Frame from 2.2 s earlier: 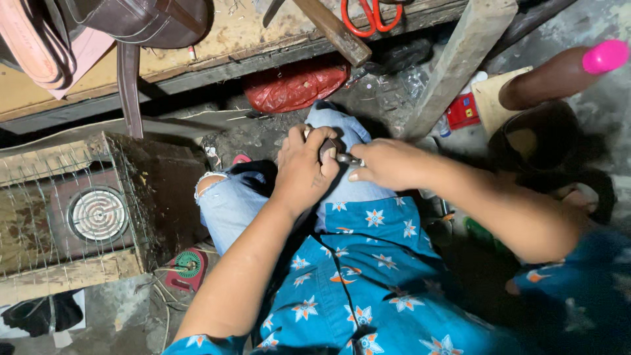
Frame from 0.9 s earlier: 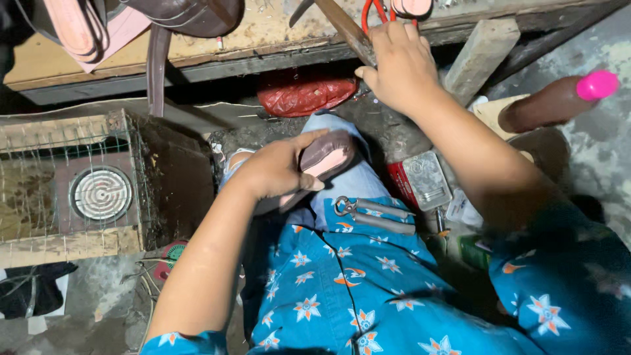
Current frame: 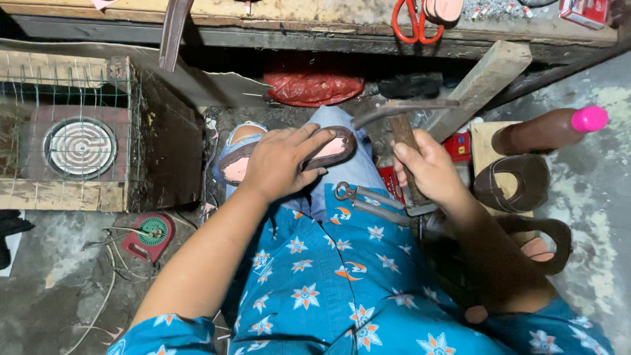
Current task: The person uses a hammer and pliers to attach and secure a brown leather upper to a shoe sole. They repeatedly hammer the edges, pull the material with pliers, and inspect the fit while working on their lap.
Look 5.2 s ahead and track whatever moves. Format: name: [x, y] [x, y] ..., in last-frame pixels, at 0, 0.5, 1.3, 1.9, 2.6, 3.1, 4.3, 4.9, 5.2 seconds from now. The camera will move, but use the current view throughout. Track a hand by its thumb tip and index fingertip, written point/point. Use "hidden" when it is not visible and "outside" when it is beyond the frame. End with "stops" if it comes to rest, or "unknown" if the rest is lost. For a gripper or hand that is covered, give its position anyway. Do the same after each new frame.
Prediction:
brown leather shoe on a wooden last: [288, 156] [288, 155] [286, 155] [286, 153] [284, 148] [288, 151] [237, 115] [245, 153] [248, 165]
wooden-handled cobbler's hammer: [404, 140] [393, 165] [400, 160] [412, 149] [402, 132] [392, 155] [387, 194] [372, 135] [330, 147]
left hand: [319, 176]/[330, 134] [320, 174]/[327, 132] [321, 169]/[315, 128] [319, 167]/[307, 117] [335, 156]/[322, 108] [342, 158]/[327, 127] [263, 134]/[218, 81] [267, 179]/[228, 122] [274, 188]/[234, 131]
right hand: [400, 146]/[394, 144] [386, 170]/[391, 156] [380, 164]/[397, 153] [395, 175]/[403, 151] [397, 151]/[403, 127] [389, 168]/[390, 148] [384, 205]/[382, 189] [374, 158]/[366, 116] [339, 178]/[337, 157]

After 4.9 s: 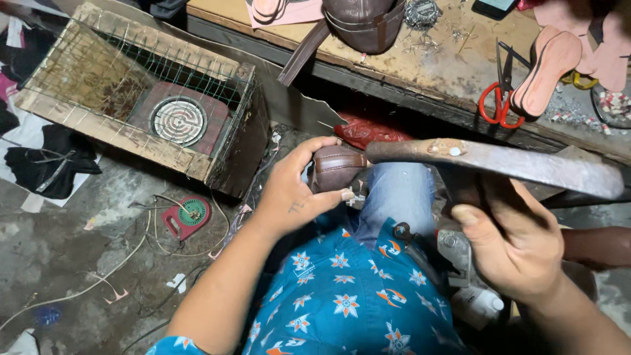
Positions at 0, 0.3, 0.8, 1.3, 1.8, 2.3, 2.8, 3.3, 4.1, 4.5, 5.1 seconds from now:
brown leather shoe on a wooden last: [337, 170] [338, 180] [313, 177] [288, 200] [290, 209] [284, 235] [272, 231] [280, 219] [279, 209] [284, 210] [279, 169]
wooden-handled cobbler's hammer: [471, 185] [438, 183] [399, 175] [362, 168] [368, 145] [331, 206] [312, 200] [338, 164] [339, 179] [316, 196] [417, 207]
left hand: [347, 197]/[334, 141] [352, 206]/[339, 150] [325, 204]/[310, 148] [246, 134]/[284, 132] [264, 151]/[293, 146] [279, 227]/[277, 197] [262, 197]/[261, 188] [260, 173]/[276, 162] [225, 140]/[255, 148] [243, 140]/[261, 148] [234, 131]/[250, 129]
right hand: [454, 207]/[458, 171] [420, 213]/[425, 195] [406, 201]/[406, 172] [375, 187]/[368, 151] [364, 169]/[358, 142] [318, 247]/[322, 214] [300, 235]/[306, 209] [349, 184]/[341, 145] [347, 209]/[346, 180] [326, 218]/[325, 195] [427, 226]/[434, 204]

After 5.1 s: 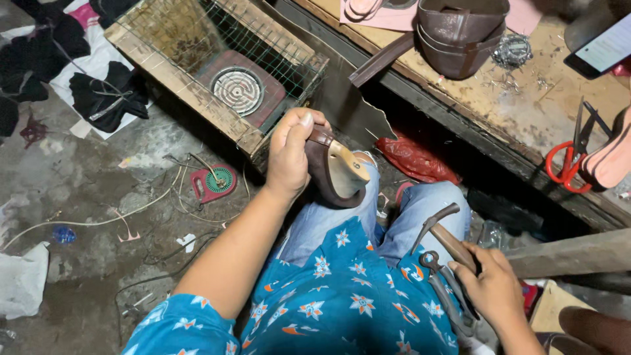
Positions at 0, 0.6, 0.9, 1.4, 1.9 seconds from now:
brown leather shoe on a wooden last: [335, 168] [373, 189] [367, 222] [350, 239] [348, 202]
wooden-handled cobbler's hammer: [450, 243] [478, 271] stops
left hand: [306, 120]/[320, 121] [370, 191]/[379, 164] [363, 212]/[370, 199] [324, 239]/[329, 236] [334, 196]/[356, 196]
right hand: [455, 264]/[467, 244] [394, 236]/[416, 206] [359, 249]/[382, 219] [348, 287]/[353, 257] [361, 272]/[367, 226]

